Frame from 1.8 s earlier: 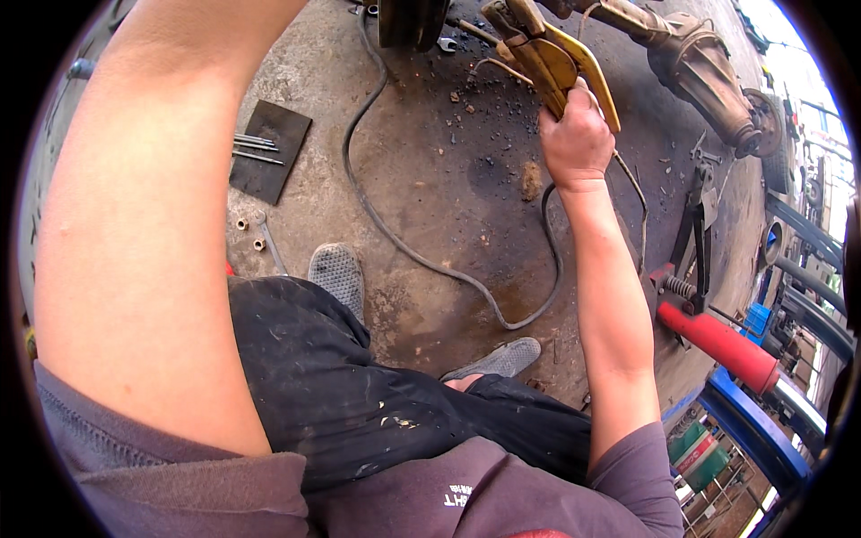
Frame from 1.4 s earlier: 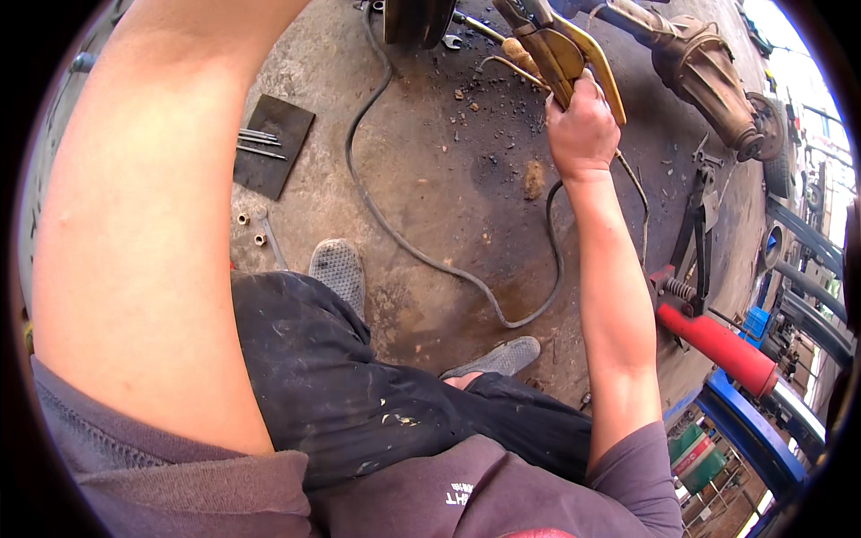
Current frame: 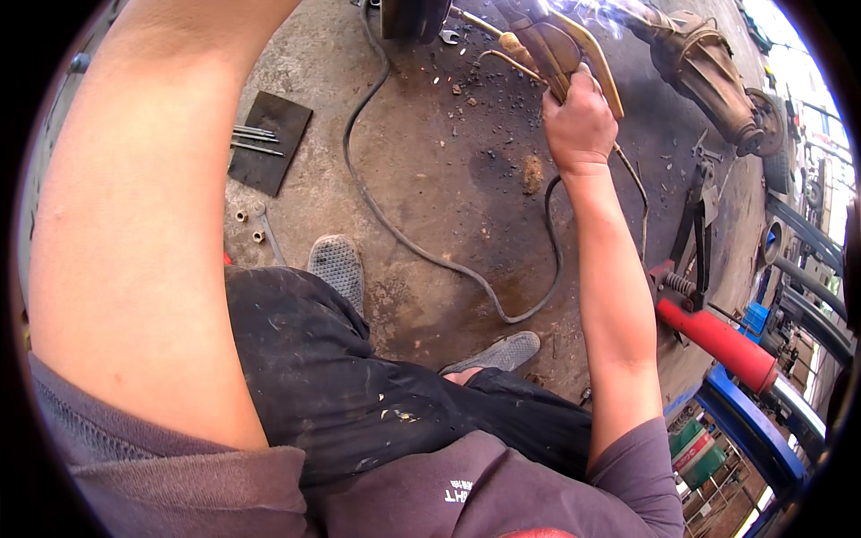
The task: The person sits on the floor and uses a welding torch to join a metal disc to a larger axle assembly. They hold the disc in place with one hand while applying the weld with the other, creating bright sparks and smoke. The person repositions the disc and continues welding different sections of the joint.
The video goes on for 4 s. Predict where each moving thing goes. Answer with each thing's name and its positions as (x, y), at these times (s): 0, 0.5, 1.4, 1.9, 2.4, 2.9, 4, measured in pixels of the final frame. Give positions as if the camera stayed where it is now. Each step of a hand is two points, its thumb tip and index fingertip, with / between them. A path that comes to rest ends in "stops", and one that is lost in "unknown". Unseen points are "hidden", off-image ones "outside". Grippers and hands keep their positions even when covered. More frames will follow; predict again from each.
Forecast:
yellow welding electrode holder: (561, 52) (560, 76) (565, 54) (561, 51) (559, 64) (560, 61) (564, 57)
right hand: (551, 91)/(576, 68) (550, 111)/(575, 88) (554, 92)/(578, 72) (551, 91)/(577, 68) (550, 104)/(575, 78) (551, 102)/(574, 76) (557, 95)/(581, 76)

